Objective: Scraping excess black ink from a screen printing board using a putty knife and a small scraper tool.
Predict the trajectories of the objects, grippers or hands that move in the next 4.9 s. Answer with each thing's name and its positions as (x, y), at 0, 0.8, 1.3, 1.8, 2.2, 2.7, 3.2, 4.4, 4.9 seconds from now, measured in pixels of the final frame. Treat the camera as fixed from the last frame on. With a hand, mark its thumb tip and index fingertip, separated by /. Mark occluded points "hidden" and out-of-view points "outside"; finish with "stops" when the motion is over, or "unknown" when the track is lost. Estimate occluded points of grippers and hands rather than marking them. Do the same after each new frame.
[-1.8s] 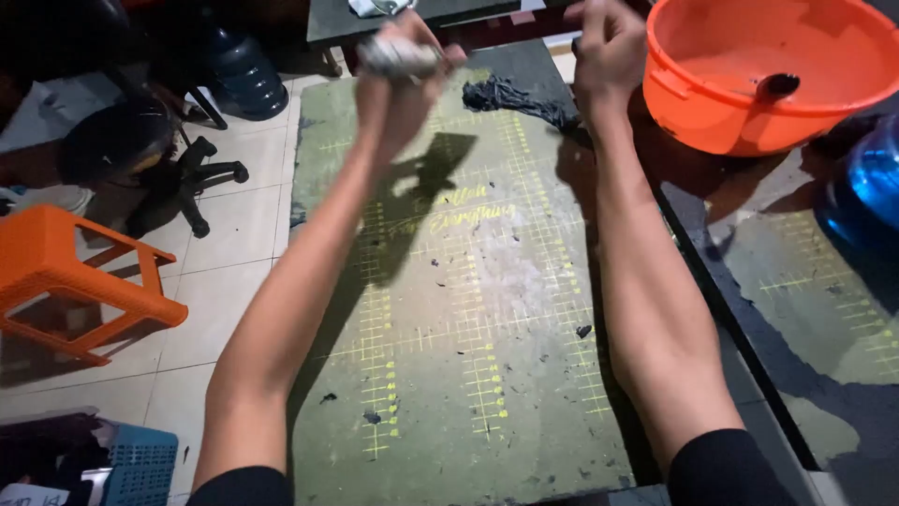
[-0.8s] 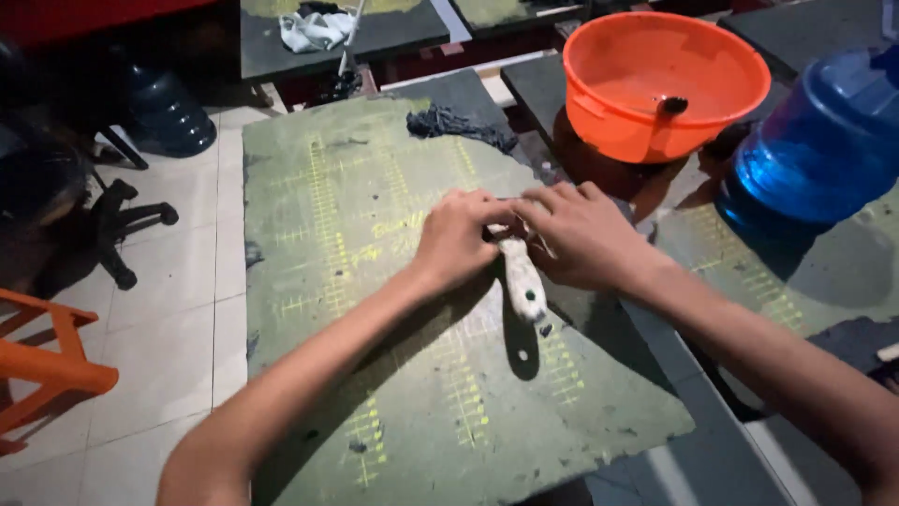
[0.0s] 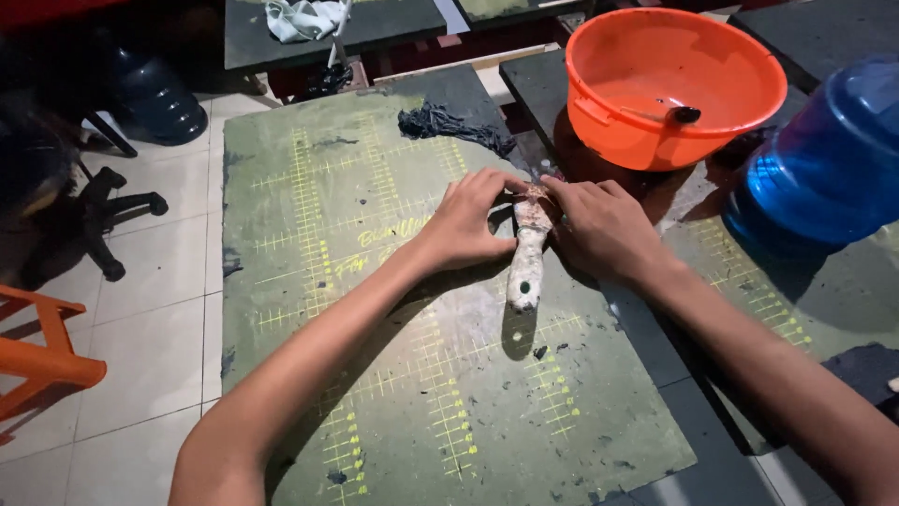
putty knife with white handle: (530, 242) (507, 225) (514, 224) (518, 214) (528, 218) (515, 219) (516, 217) (506, 200) (509, 198)
left hand: (516, 241)/(526, 192) (521, 194)/(517, 191) (517, 207)/(520, 200) (514, 191)/(523, 186) (520, 202)/(536, 190) (516, 196)/(518, 193) (523, 200)/(519, 195) (523, 192)/(513, 191) (528, 191)/(512, 191)
right hand: (560, 224)/(550, 189) (550, 225)/(547, 204) (555, 224)/(553, 211) (556, 214)/(556, 205) (558, 219)/(552, 201) (551, 217)/(547, 204) (554, 218)/(551, 200) (555, 206)/(548, 197) (565, 205)/(548, 192)

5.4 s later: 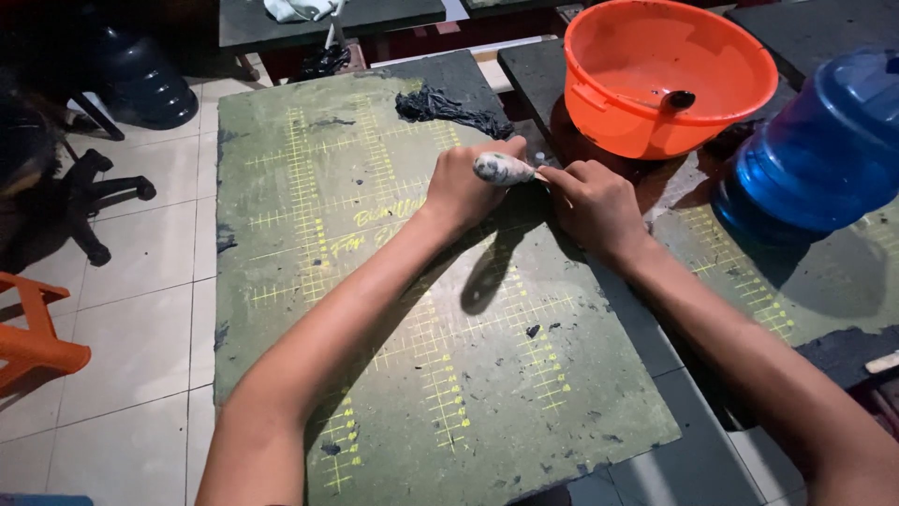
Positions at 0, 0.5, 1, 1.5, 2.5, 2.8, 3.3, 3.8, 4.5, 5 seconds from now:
putty knife with white handle: (514, 170) (508, 182) (516, 179) (501, 176) (494, 167) (496, 172) (450, 209) (286, 90) (301, 65) (307, 61)
left hand: (507, 169)/(508, 165) (514, 171)/(509, 172) (520, 172)/(514, 169) (499, 161)/(496, 162) (493, 178)/(492, 157) (524, 211)/(519, 118) (449, 232)/(426, 186) (256, 96)/(254, 89) (283, 62)/(282, 49) (294, 56)/(289, 45)
right hand: (556, 183)/(545, 173) (549, 190)/(544, 179) (553, 181)/(544, 170) (534, 172)/(532, 170) (532, 167)/(524, 160) (527, 169)/(523, 155) (500, 210)/(492, 195) (472, 223)/(483, 194) (468, 228)/(484, 199) (469, 227)/(488, 203)

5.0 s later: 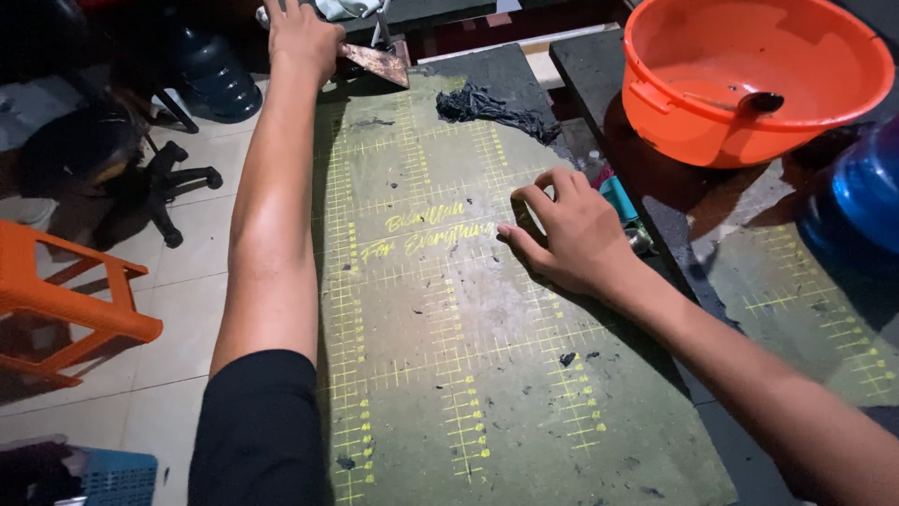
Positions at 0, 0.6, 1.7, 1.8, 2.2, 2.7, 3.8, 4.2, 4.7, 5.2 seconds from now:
putty knife with white handle: (354, 55) (337, 52) (363, 59) (364, 55) (368, 53) (382, 51) (388, 46) (400, 48) (375, 56) (395, 57)
left hand: (341, 50)/(338, 39) (356, 52)/(311, 36) (377, 50)/(330, 52) (375, 52)/(331, 49) (385, 52)/(341, 48) (396, 50)/(368, 42) (403, 47)/(357, 42) (419, 45)/(377, 48) (386, 54)/(357, 44) (404, 58)/(366, 54)

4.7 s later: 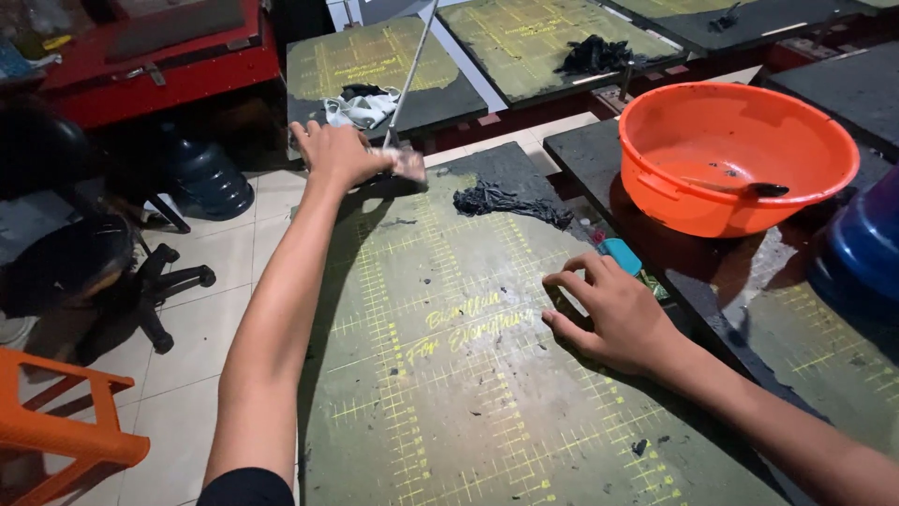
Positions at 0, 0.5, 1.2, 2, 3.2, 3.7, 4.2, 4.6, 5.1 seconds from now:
putty knife with white handle: (386, 160) (404, 159) (444, 139) (405, 249) (409, 179) (426, 206) (473, 242) (539, 352) (571, 394)
left hand: (399, 159)/(368, 151) (413, 159)/(377, 159) (451, 131)/(419, 152) (399, 265)/(390, 262) (414, 196)/(388, 192) (408, 203)/(392, 208) (458, 264)/(442, 260) (543, 396)/(544, 308) (573, 429)/(603, 409)
right hand: (549, 313)/(547, 284) (544, 316)/(546, 282) (544, 314)/(547, 281) (552, 311)/(551, 271) (553, 313)/(551, 277) (548, 313)/(544, 277) (545, 320)/(543, 272) (550, 313)/(537, 309) (525, 335)/(543, 321)

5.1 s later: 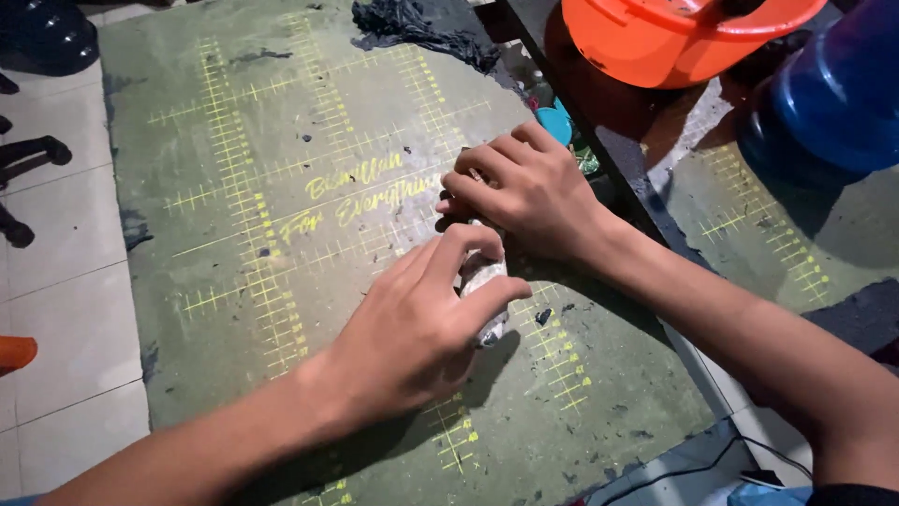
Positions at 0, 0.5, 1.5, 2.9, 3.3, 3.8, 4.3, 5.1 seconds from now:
putty knife with white handle: (483, 263) (485, 267) (486, 259) (487, 258) (489, 257) (490, 259) (487, 256) (506, 262)
left hand: (482, 300)/(515, 277) (484, 309)/(515, 274) (464, 292)/(507, 280) (483, 278)/(506, 281) (491, 287)/(516, 280) (455, 307)/(520, 283) (449, 303)/(513, 277) (490, 285)/(530, 285)
right hand: (435, 198)/(457, 182) (434, 199)/(455, 183) (437, 202)/(457, 186) (439, 205)/(455, 185) (440, 210)/(458, 189) (440, 204)/(467, 189) (441, 200)/(458, 182) (503, 213)/(492, 201)

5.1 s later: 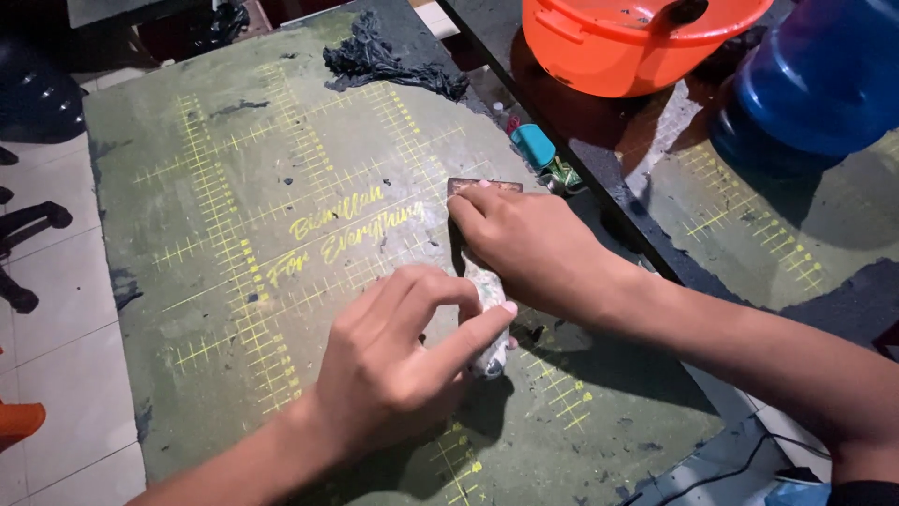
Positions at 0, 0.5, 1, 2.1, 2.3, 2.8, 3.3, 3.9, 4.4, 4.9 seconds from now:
putty knife with white handle: (485, 284) (483, 246) (480, 148) (457, 168) (459, 167) (478, 173) (482, 179) (482, 180) stops
left hand: (465, 310)/(504, 306) (503, 331)/(501, 267) (506, 333)/(489, 225) (452, 331)/(484, 239) (471, 333)/(493, 247) (466, 308)/(448, 322) (481, 314)/(428, 349) (515, 342)/(457, 345) (499, 331)/(473, 336) (476, 316)/(462, 343)
right hand: (482, 234)/(469, 224) (485, 216)/(459, 182) (490, 143)/(477, 122) (486, 148)/(465, 129) (486, 149)/(463, 131) (448, 168)/(468, 135) (453, 157)/(468, 138) (454, 156)/(464, 136) (459, 153)/(464, 135) (461, 151)/(466, 138)

